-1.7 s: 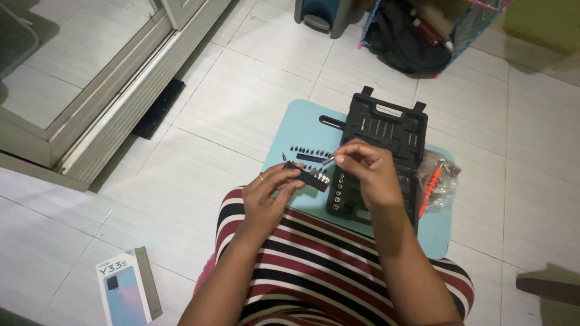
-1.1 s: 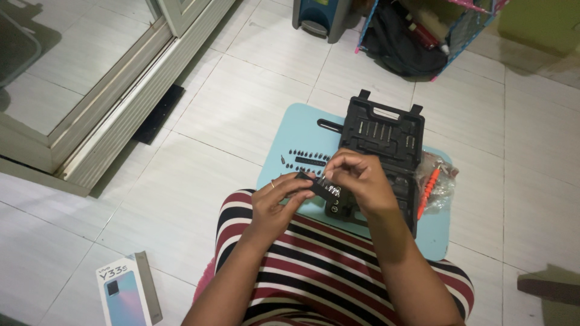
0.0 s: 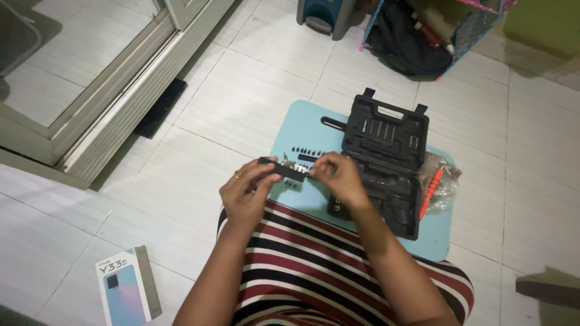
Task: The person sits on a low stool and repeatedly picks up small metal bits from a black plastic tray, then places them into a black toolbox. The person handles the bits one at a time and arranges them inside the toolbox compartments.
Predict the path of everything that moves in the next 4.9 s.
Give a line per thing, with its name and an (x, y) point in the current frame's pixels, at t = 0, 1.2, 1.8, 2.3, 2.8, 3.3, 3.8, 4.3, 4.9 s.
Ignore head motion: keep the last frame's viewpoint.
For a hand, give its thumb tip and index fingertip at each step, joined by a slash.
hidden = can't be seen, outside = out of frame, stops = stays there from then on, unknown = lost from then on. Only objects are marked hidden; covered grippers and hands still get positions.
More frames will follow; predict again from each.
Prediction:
black holder strip for long silver bits: (283, 170) (277, 174) (320, 197) (322, 201) (324, 203) (269, 172) (261, 171) (266, 174) (289, 185)
long silver bit: (295, 187) (301, 186) (323, 186) (327, 191) (325, 194) hidden hidden hidden hidden
left hand: (277, 174)/(273, 164) (271, 178)/(269, 168) (307, 200)/(306, 188) (310, 201)/(310, 190) (309, 202)/(310, 193) (256, 172)/(250, 162) (246, 172)/(242, 164) (253, 175)/(249, 165) (270, 182)/(273, 174)
right hand: (309, 173)/(312, 170) (309, 182)/(304, 184) (331, 181)/(330, 182) (334, 185)/(330, 187) (330, 193)/(326, 194) (306, 175)/(303, 174) (289, 186)/(290, 182) (291, 189)/(291, 180) (319, 158)/(318, 155)

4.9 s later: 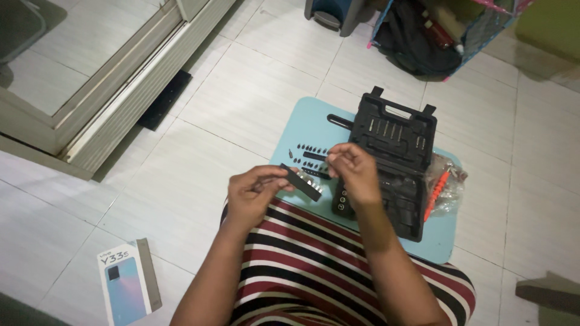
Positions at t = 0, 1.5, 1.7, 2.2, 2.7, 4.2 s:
black holder strip for long silver bits: (301, 183) (341, 201) (336, 198) (283, 165) (262, 163) (356, 192)
long silver bit: (327, 163) (338, 186) (333, 186) (282, 155) (259, 153) hidden
long silver bit: hidden (290, 178) hidden hidden hidden (357, 182)
left hand: (282, 179)/(286, 171) (323, 195)/(328, 189) (318, 193)/(322, 187) (267, 166)/(264, 157) (245, 165)/(241, 156) (347, 193)/(345, 174)
right hand: (330, 157)/(329, 154) (338, 186)/(340, 166) (364, 162)/(357, 151) (314, 170)/(312, 169) (285, 181)/(282, 179) (361, 183)/(361, 175)

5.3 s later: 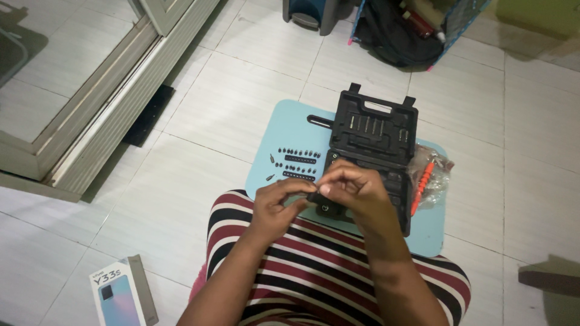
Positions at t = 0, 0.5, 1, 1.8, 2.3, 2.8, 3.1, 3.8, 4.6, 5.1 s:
black holder strip for long silver bits: (324, 201) (253, 170) (269, 177) (333, 206) (335, 204) (335, 206) (336, 204) (336, 202) (359, 186) (369, 182)
long silver bit: (319, 189) (242, 161) hidden hidden hidden hidden hidden hidden hidden hidden
long silver bit: (270, 177) (280, 169) (291, 161) (335, 186) (334, 191) (333, 192) (334, 189) (335, 187) hidden hidden
left hand: (311, 200)/(313, 189) (238, 172)/(230, 161) (256, 181)/(252, 169) (319, 198)/(320, 183) (320, 205)/(318, 190) (321, 197)/(320, 185) (322, 195)/(323, 184) (325, 187)/(325, 183) (343, 177)/(343, 167) (353, 184)/(348, 174)
right hand: (324, 190)/(320, 186) (278, 177)/(277, 173) (293, 162)/(289, 156) (343, 184)/(340, 178) (341, 188)/(341, 181) (334, 192)/(333, 186) (337, 190)/(333, 182) (336, 186)/(333, 181) (367, 196)/(375, 176) (383, 187)/(384, 176)

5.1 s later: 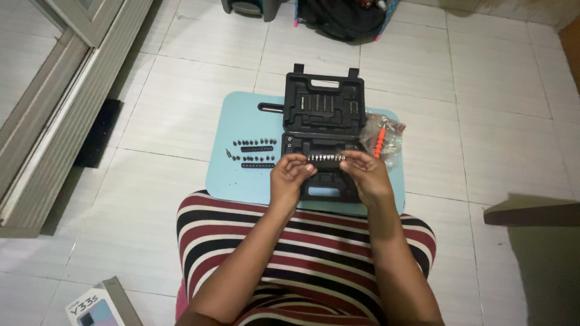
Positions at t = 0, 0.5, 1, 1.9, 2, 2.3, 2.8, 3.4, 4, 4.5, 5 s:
black holder strip for long silver bits: (325, 162) (327, 170) (321, 176) stops
short dark bit: (273, 158) (273, 158) (273, 158) (273, 158) (273, 158) (273, 158) (273, 158) (273, 158) (273, 163) (269, 170) (271, 170)
left hand: (311, 166)/(306, 158) (311, 170)/(308, 164) (307, 173)/(304, 170) (299, 173)/(306, 169) (299, 172)/(306, 168) (299, 174)/(303, 173) (306, 175)/(306, 169) (259, 176)/(262, 168) (260, 175)/(261, 169) (260, 176)/(259, 169) (245, 180)/(243, 169)
right hand: (342, 164)/(341, 153) (341, 171)/(343, 165) (335, 173)/(337, 171) (334, 172)/(336, 172) (334, 171)/(336, 172) (331, 174)/(338, 175) (329, 176)/(338, 176) (273, 166)/(273, 154) (274, 166)/(274, 162) (268, 172)/(267, 169) (269, 174)/(267, 171)

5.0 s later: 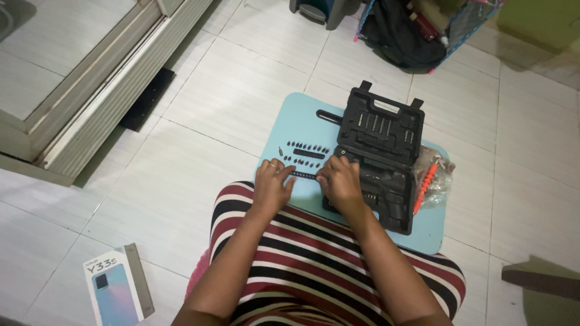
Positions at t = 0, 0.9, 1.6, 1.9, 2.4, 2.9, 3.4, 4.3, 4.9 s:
right hand: (317, 180)/(317, 176) (323, 166)/(323, 162) (317, 175)/(317, 172) (317, 174)/(316, 171) (318, 172)/(318, 168) (316, 178)/(315, 175) (311, 168)/(316, 161) (313, 175)/(313, 171) (311, 163)/(313, 156)

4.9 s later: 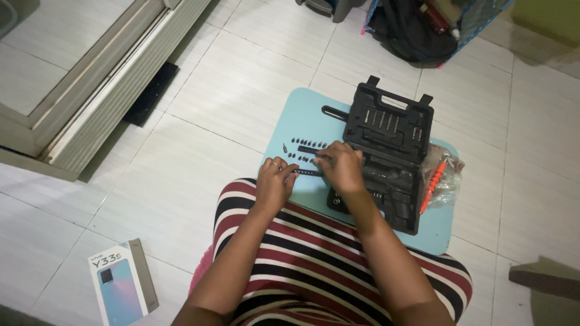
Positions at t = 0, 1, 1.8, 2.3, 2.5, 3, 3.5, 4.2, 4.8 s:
short dark bit: (306, 159) (306, 159) (306, 159) (306, 159) (307, 160) (312, 170) (311, 172) (310, 172) hidden
right hand: (314, 161)/(317, 154) (315, 170)/(315, 170) (316, 174)/(315, 175) (310, 168)/(314, 162) (307, 162)/(308, 158) (314, 169)/(314, 170) (313, 174)/(313, 173) (313, 176)/(312, 177) (305, 160)/(306, 162)

